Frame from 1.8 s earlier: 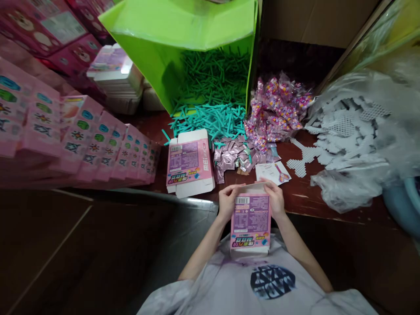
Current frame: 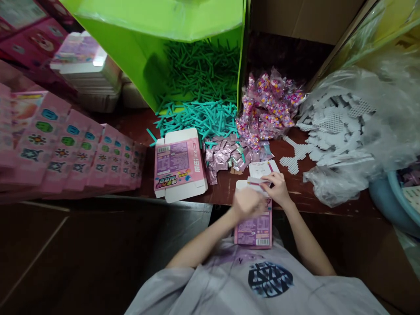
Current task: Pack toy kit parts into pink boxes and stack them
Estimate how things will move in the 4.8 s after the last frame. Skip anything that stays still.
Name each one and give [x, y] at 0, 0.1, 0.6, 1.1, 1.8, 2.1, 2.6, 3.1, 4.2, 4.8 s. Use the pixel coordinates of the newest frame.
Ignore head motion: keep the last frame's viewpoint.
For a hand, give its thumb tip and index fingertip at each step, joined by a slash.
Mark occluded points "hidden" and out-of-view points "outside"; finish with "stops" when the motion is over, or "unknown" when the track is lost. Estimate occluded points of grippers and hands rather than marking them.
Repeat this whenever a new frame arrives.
white plastic pegboard: [300, 150] [300, 150] [298, 141] [278, 125] [350, 127] [329, 145] [306, 158] [291, 166] hidden hidden
bag of colorful beads: hidden hidden hidden [276, 116] [313, 127] [283, 151] [263, 166] [250, 181] [253, 192] [256, 201]
teal plastic tweezers: hidden hidden hidden hidden [223, 138] [246, 178] [250, 194] hidden hidden hidden
small foil packet: hidden [220, 161] [252, 180] hidden hidden hidden hidden hidden hidden hidden
left hand: [268, 201]/[265, 199] [231, 172]/[235, 168] [252, 185]/[258, 181] [252, 179]/[254, 175] [217, 140]/[216, 134] [239, 178]/[243, 175] [241, 185]/[245, 180] [243, 181]/[237, 166] [248, 183]/[241, 170] [245, 195]/[246, 181]
right hand: [259, 186]/[259, 184] [259, 188]/[263, 192] [299, 144]/[298, 140] [273, 127]/[276, 121] [323, 123]/[335, 132] [295, 146]/[312, 154] [276, 163]/[292, 167] [259, 175]/[275, 177] unknown

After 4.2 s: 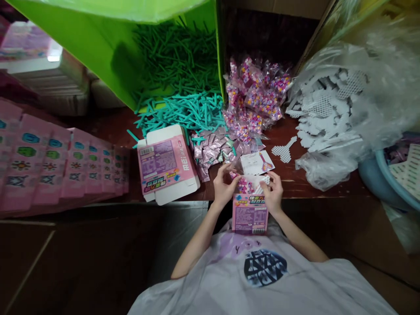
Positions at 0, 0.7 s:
bag of colorful beads: [245, 185] [249, 194]
left hand: [239, 176]/[231, 164] [237, 189]/[237, 174]

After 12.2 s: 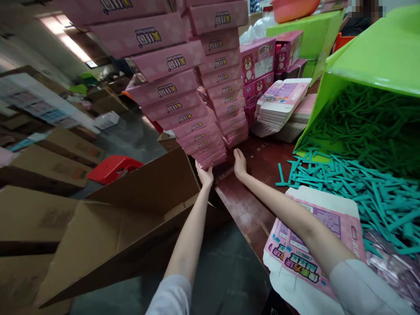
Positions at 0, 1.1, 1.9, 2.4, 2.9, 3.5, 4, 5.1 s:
pink toy kit box: [315, 241] [315, 241] [315, 241] [303, 225] outside hidden outside outside
tall stack of pink boxes: [187, 114] [156, 83] [232, 167] outside stops
right hand: [235, 149]/[235, 147] [357, 256]/[354, 219] [390, 284]/[391, 247] outside unknown

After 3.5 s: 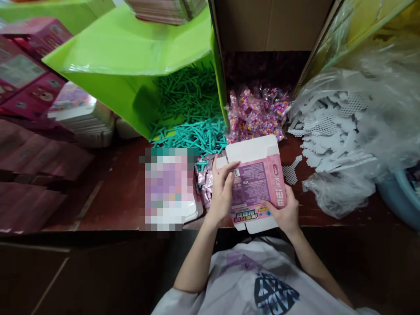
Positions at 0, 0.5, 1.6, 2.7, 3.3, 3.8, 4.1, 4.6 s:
pink toy kit box: [255, 186] [246, 213] [247, 235] [255, 230] [256, 243] stops
white plastic pegboard: [291, 172] [291, 172] [291, 172] [291, 172] [288, 174] [269, 161] [294, 156] [280, 191]
bag of colorful beads: hidden hidden hidden hidden hidden [259, 153] [272, 148] [243, 191]
white instruction leaflet: [269, 185] [269, 185] [269, 185] [269, 184] [262, 208] hidden hidden hidden
left hand: [234, 175]/[237, 163] [234, 191]/[223, 175] [236, 201]/[235, 203] [279, 261]/[278, 255] [247, 201]/[252, 199] [212, 156]/[213, 149] [199, 151]/[203, 150] [249, 208]/[224, 180]
right hand: [262, 201]/[276, 184] [266, 204]/[259, 190] [254, 196]/[257, 204] [277, 184]/[277, 184] [293, 160]/[296, 159] [267, 162]/[267, 154] [282, 152]/[282, 153] [258, 188]/[257, 191]

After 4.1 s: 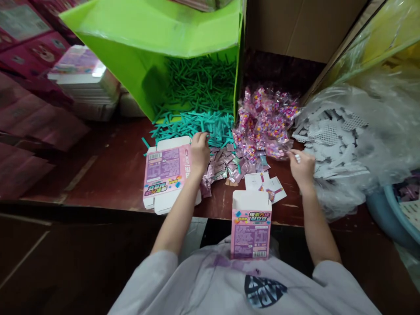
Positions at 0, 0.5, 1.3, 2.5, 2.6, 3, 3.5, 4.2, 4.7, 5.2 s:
pink toy kit box: [251, 233] [254, 233] [254, 236] [252, 243] [252, 242] [250, 240] [60, 196] [109, 187] stops
pink toy kit box: [168, 173] [168, 173] [168, 173] [168, 173] [168, 173] [168, 173] [168, 173] [168, 173] [206, 206] [215, 209]
white plastic pegboard: [297, 158] [283, 188] [270, 199] hidden hidden hidden hidden hidden hidden hidden
bag of colorful beads: [278, 147] [250, 182] [249, 197] hidden hidden hidden hidden hidden hidden hidden
white instruction leaflet: [274, 189] [274, 189] [274, 189] [274, 189] [274, 189] [274, 189] [276, 189] [258, 184] stops
left hand: [207, 139]/[210, 140] [251, 201]/[230, 171] [245, 196]/[251, 187] [243, 219]/[244, 218] [244, 219]/[245, 217] [243, 230]/[247, 226] [70, 238]/[37, 232] [178, 214]/[184, 204] [214, 247]/[212, 222] [209, 200]/[208, 200]
right hand: [288, 153]/[287, 153] [266, 180]/[264, 184] [266, 202]/[265, 191] [264, 217]/[261, 219] [263, 217]/[261, 219] [261, 230]/[260, 228] [275, 194]/[285, 179] [253, 190]/[253, 177] [225, 200]/[227, 189] [237, 217]/[233, 203]

